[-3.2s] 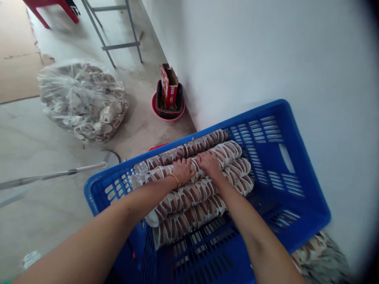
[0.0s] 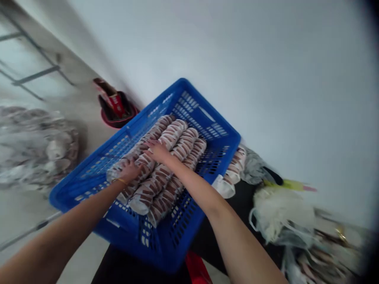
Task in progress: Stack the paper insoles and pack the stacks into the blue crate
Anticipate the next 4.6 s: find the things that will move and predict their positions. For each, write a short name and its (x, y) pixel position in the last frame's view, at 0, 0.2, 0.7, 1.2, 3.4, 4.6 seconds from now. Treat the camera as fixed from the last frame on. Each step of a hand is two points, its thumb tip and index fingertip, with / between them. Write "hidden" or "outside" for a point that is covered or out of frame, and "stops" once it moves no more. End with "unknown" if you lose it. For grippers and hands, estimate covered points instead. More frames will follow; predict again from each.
left hand: (144, 163)/(137, 157) (155, 162)/(150, 151) (226, 230)/(226, 218) (232, 192)/(227, 175) unknown
right hand: (148, 152)/(148, 145) (204, 172)/(197, 162) (235, 184)/(236, 182) (239, 178)/(240, 174) (239, 154)/(241, 146) (244, 181)/(247, 171)

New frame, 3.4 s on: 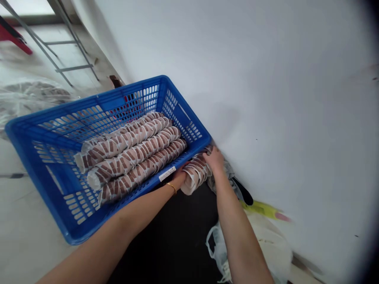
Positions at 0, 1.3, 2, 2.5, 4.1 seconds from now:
short stack of brown and white insoles: (197, 170) (195, 177) (192, 178) (193, 176) (193, 172)
right hand: (204, 154)/(210, 148) (203, 183)/(209, 174) (204, 180)/(205, 169) (206, 179)/(205, 168) (204, 171)/(205, 164)

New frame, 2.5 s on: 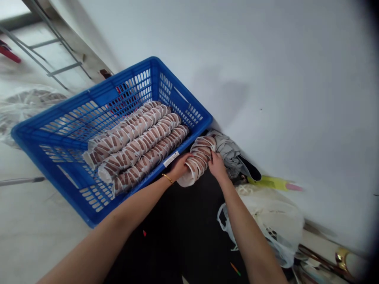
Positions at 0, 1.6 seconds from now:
right hand: (211, 161)/(209, 150) (208, 153)/(209, 146)

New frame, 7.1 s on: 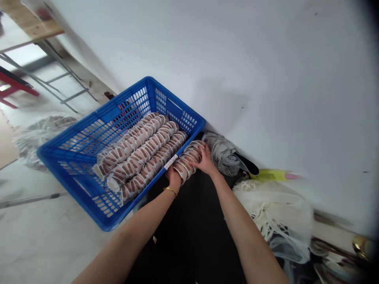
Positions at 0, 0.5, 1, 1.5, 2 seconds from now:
right hand: (188, 163)/(198, 146) (189, 159)/(197, 145) (205, 153)/(205, 145) (208, 165)/(211, 154) (211, 161)/(209, 152)

